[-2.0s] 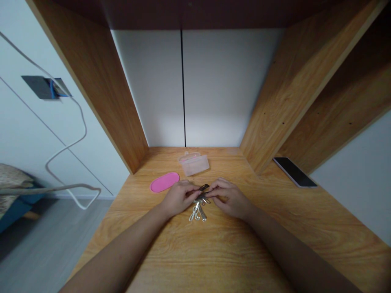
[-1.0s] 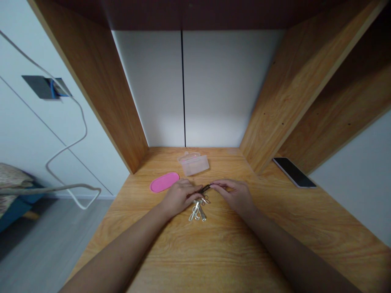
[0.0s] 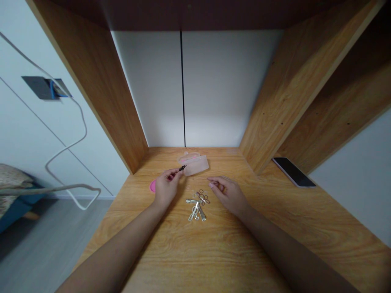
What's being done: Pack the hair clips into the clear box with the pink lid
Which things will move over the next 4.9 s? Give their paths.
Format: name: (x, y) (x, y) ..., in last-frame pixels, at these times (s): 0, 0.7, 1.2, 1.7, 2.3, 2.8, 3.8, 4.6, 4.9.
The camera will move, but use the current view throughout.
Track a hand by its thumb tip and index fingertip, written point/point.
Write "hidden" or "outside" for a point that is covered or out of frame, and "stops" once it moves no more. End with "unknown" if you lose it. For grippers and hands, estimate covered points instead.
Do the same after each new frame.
black hair clip: (182, 168) (194, 176) (195, 176) (194, 173) (198, 173) stops
gold metal hair clips: (202, 212) (202, 212) (202, 212) (202, 212) (202, 212) (202, 212) (200, 209) (199, 194) (200, 191)
left hand: (181, 172)/(181, 171) (188, 176)/(190, 177) (188, 176)/(191, 176) (188, 175)/(189, 173) (189, 178)/(192, 170) (190, 179)/(192, 171) (189, 207)/(189, 205) (195, 190)/(197, 189) (194, 187)/(201, 180)
right hand: (211, 185)/(208, 181) (213, 185)/(207, 180) (213, 186)/(207, 174) (212, 187)/(206, 174) (212, 187)/(206, 174) (212, 187)/(206, 175) (201, 230)/(208, 216) (211, 204)/(209, 205) (208, 199)/(206, 200)

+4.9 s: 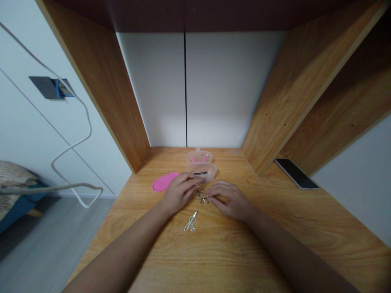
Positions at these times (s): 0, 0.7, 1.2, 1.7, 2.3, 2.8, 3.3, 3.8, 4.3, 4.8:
gold metal hair clips: (202, 191) (203, 187) (206, 188) (196, 175) (195, 174) (206, 188) (207, 190) (217, 172) (212, 169) (210, 172)
left hand: (196, 186)/(203, 180) (205, 191)/(203, 184) (208, 199)/(208, 185) (198, 182)/(193, 175) (198, 181)/(192, 174) (208, 197)/(207, 186) (204, 193)/(208, 182) (192, 182)/(196, 172) (193, 180)/(194, 176) (194, 180)/(195, 177)
right hand: (210, 199)/(208, 199) (211, 193)/(207, 191) (211, 190)/(209, 188) (214, 187)/(211, 183) (213, 187)/(210, 183) (211, 190)/(210, 186) (209, 193)/(206, 191) (224, 175)/(222, 172) (220, 173)/(219, 170) (214, 174)/(214, 172)

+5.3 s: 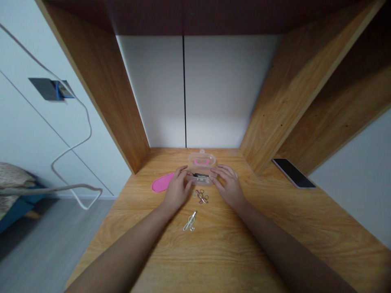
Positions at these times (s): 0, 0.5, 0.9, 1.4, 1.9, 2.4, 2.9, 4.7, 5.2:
silver looped hair clip: (190, 221) (190, 221) (190, 221) (191, 221) (191, 205) (187, 190) (197, 189) (200, 185) (203, 189)
rose-gold hair clip: (202, 197) (202, 197) (202, 197) (202, 197) (202, 199) (202, 194) (203, 187) (208, 187) (207, 189)
left hand: (191, 180)/(193, 177) (192, 181)/(192, 176) (192, 184)/(193, 172) (197, 218)/(189, 214) (193, 195)/(188, 199) (188, 179)/(179, 184) (196, 184)/(192, 185) (202, 187)/(202, 189) (206, 194)/(200, 193)
right hand: (211, 177)/(210, 171) (212, 182)/(207, 175) (214, 181)/(209, 176) (210, 191)/(203, 190) (202, 206)/(198, 198) (207, 202)/(198, 190) (213, 183)/(207, 183) (214, 182)/(215, 182) (212, 183)/(213, 182)

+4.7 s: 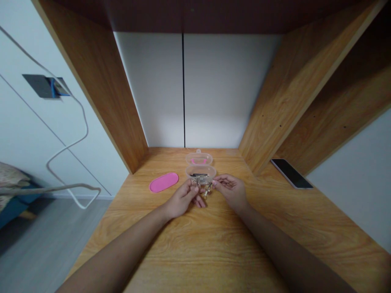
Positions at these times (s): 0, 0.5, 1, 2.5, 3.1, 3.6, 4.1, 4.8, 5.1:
left hand: (200, 187)/(201, 190) (205, 195)/(199, 194) (205, 196)/(201, 192) (205, 197)/(203, 197) (207, 198)/(205, 194) (205, 197)/(205, 195) (207, 199)/(207, 197) (208, 200)/(205, 197) (200, 191)/(201, 183)

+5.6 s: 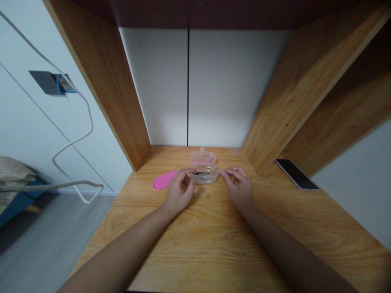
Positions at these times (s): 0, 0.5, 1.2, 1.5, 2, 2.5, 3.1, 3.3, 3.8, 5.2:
left hand: (193, 181)/(195, 172) (193, 180)/(196, 173) (196, 195)/(195, 194) (195, 197)/(196, 196) (198, 195)/(198, 196) (201, 194)/(198, 195) (204, 196)/(204, 196) stops
right hand: (223, 173)/(221, 173) (218, 172)/(216, 171) (217, 185)/(211, 182) (211, 195)/(205, 194) (210, 195)/(208, 193) (210, 194)/(209, 194) (209, 194)/(208, 196) (209, 195)/(207, 196) (208, 196)/(208, 196) (209, 198)/(208, 199)

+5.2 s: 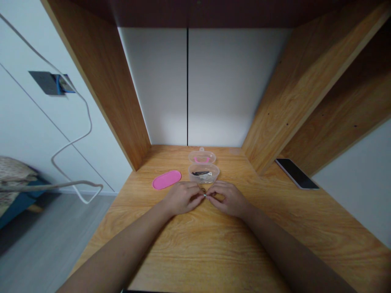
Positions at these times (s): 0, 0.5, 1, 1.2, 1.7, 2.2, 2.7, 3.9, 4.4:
pink oval lid: (167, 180) (167, 180) (167, 180) (167, 180) (165, 180) (170, 177) (191, 175) (206, 167) (205, 170)
left hand: (202, 197)/(202, 197) (203, 196)/(201, 197) (202, 195)/(203, 195) (201, 194)/(201, 195) (183, 180)/(181, 177) (180, 178)/(175, 175) (195, 182)/(193, 165) (194, 181)/(196, 167) (194, 182)/(195, 169)
right hand: (209, 197)/(207, 199) (210, 196)/(208, 196) (210, 192)/(210, 194) (210, 193)/(208, 194) (209, 195)/(208, 197) (210, 193)/(209, 196) (210, 192)/(205, 183) (218, 175)/(215, 171) (217, 177)/(214, 171)

